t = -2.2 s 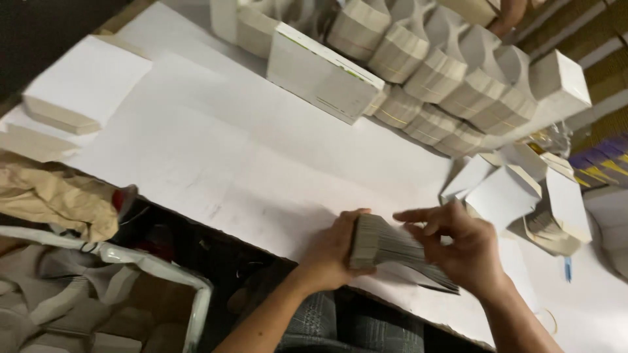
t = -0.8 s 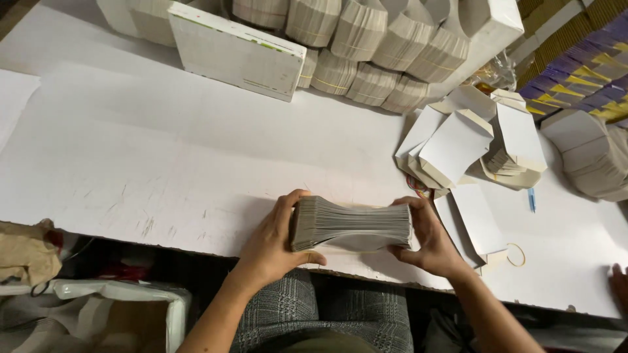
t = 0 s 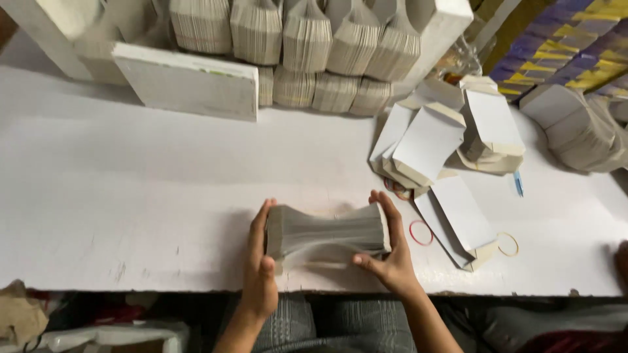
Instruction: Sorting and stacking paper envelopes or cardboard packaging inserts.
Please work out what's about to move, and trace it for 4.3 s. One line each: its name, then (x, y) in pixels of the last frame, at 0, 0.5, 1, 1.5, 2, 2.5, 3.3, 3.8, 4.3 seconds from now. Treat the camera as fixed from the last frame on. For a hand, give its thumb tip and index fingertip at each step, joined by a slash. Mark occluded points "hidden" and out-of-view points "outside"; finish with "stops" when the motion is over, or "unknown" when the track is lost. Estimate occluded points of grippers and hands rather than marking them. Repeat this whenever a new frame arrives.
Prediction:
envelope bundle with yellow band: (328, 233) (325, 239) (329, 231) (326, 243) (320, 239) (312, 241) (305, 240) (328, 246) (322, 252)
left hand: (266, 259)/(266, 202) (251, 247)/(274, 228) (333, 270)/(281, 203) (343, 276)/(285, 196) (341, 268)/(278, 195) (334, 266)/(273, 192) (298, 274)/(256, 193) (315, 273)/(281, 206) (272, 250)/(272, 203)
right hand: (350, 264)/(382, 194) (349, 256)/(371, 221) (375, 236)/(366, 204) (370, 338)/(420, 196) (319, 314)/(340, 191) (301, 325)/(337, 196) (334, 264)/(353, 245) (347, 278)/(358, 211) (356, 302)/(384, 223)

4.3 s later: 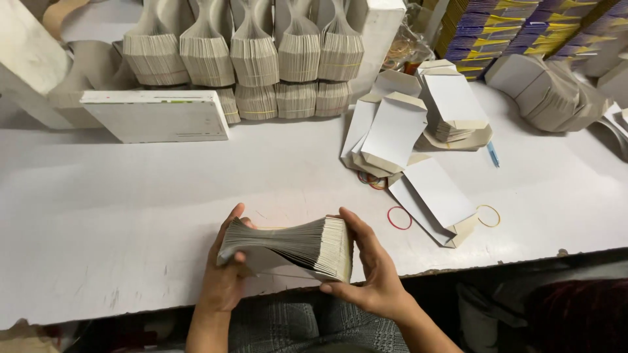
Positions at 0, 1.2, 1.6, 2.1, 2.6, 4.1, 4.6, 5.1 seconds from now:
envelope bundle with yellow band: (289, 249) (261, 248) (211, 218) (133, 25) (111, 39) hidden (103, 61) (103, 61)
left hand: (241, 255)/(242, 210) (274, 266)/(251, 215) (193, 276)/(135, 217) (181, 256)/(177, 243) (179, 258)/(181, 250) unknown
right hand: (323, 291)/(343, 211) (312, 255)/(294, 206) (253, 209)/(255, 181) outside outside (534, 223)/(558, 201) (389, 241)/(389, 227) (249, 300)/(239, 286)

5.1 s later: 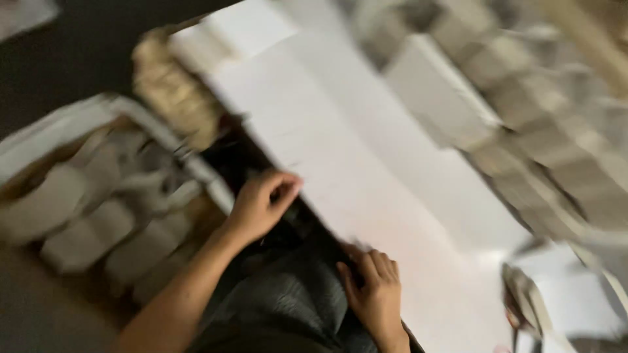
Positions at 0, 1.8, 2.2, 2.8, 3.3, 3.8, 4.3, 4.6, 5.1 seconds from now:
thick bundle of white envelopes: hidden hidden hidden (472, 301) (459, 285) (470, 295) (442, 303) (422, 337) (456, 297)
red rubber band: hidden hidden hidden (466, 291) (461, 280) (476, 291) (484, 346) (497, 339) (522, 326)
right hand: (345, 264)/(352, 248) (323, 253)/(324, 250) (399, 286)/(421, 265) (436, 326)/(531, 313) (458, 313)/(526, 312) (462, 303)/(468, 306) outside/(489, 352) (511, 307)/(505, 306) outside/(509, 311)

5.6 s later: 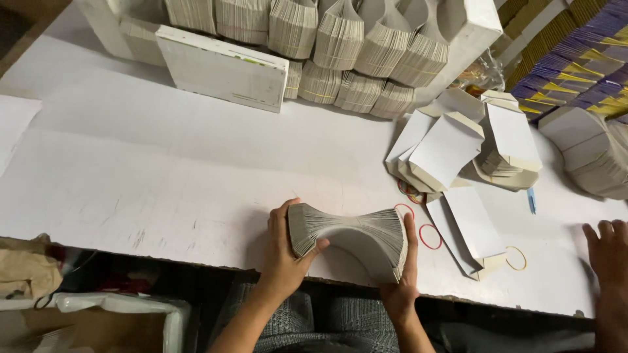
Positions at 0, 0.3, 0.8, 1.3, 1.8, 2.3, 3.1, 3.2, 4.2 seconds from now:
thick bundle of white envelopes: (348, 238) (355, 257) (346, 229) (333, 199) (348, 197) (354, 191) stops
thin stack of white envelopes: hidden hidden hidden hidden hidden (308, 246) (295, 266) (293, 254) (254, 252)
left hand: (331, 242)/(296, 196) (335, 267)/(321, 236) (343, 260)/(310, 172) (329, 193)/(328, 193) (335, 189)/(315, 168) (261, 205)/(308, 206) (256, 235)/(309, 234) (244, 226)/(319, 217) (188, 244)/(285, 201)
right hand: (414, 276)/(408, 214) (426, 246)/(395, 212) (384, 210)/(385, 187) (410, 236)/(425, 201) (374, 261)/(380, 239) (306, 299)/(314, 289) (317, 266)/(305, 230) (285, 309)/(270, 289) (261, 343)/(249, 317)

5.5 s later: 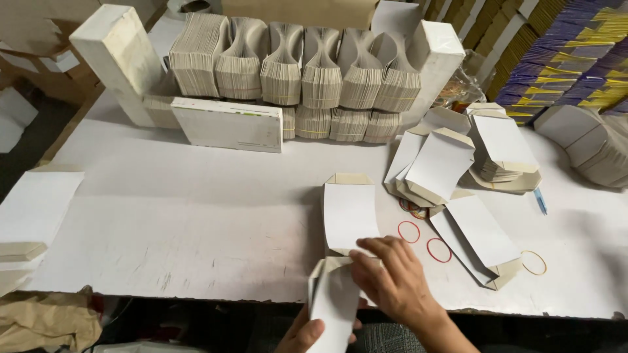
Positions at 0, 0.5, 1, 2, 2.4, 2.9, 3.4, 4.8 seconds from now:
thin stack of white envelopes: (332, 302) (280, 282) (292, 276) (332, 301) (289, 283) (342, 295) (281, 285) (342, 296)
left hand: (314, 316)/(334, 278) (257, 267)/(285, 258) (256, 276)/(304, 250) (267, 290)/(302, 252) (265, 281)/(295, 248) (332, 300)/(344, 264) (260, 287)/(287, 248) unknown
right hand: (350, 268)/(357, 243) (353, 298)/(347, 284) (312, 327)/(326, 333) (356, 273)/(364, 247) (359, 278)/(363, 263) (357, 271)/(371, 240) (358, 270)/(366, 261) (357, 270)/(377, 230)

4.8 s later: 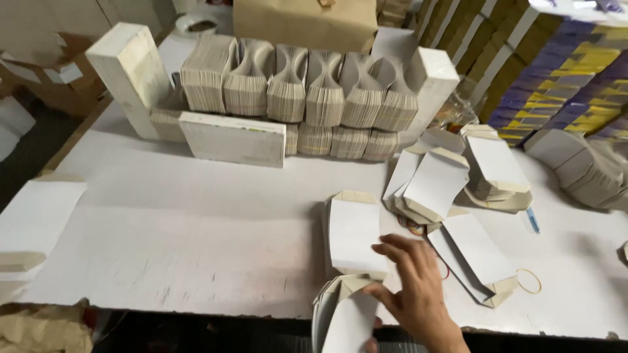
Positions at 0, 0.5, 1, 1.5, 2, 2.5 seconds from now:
thin stack of white envelopes: (345, 314) (283, 283) (306, 296) (316, 292) (290, 295) (325, 298)
right hand: (360, 287)/(380, 247) (355, 306)/(363, 297) (359, 281)/(372, 263) (344, 318)/(370, 275) (366, 294)/(375, 272) (338, 349)/(345, 348)

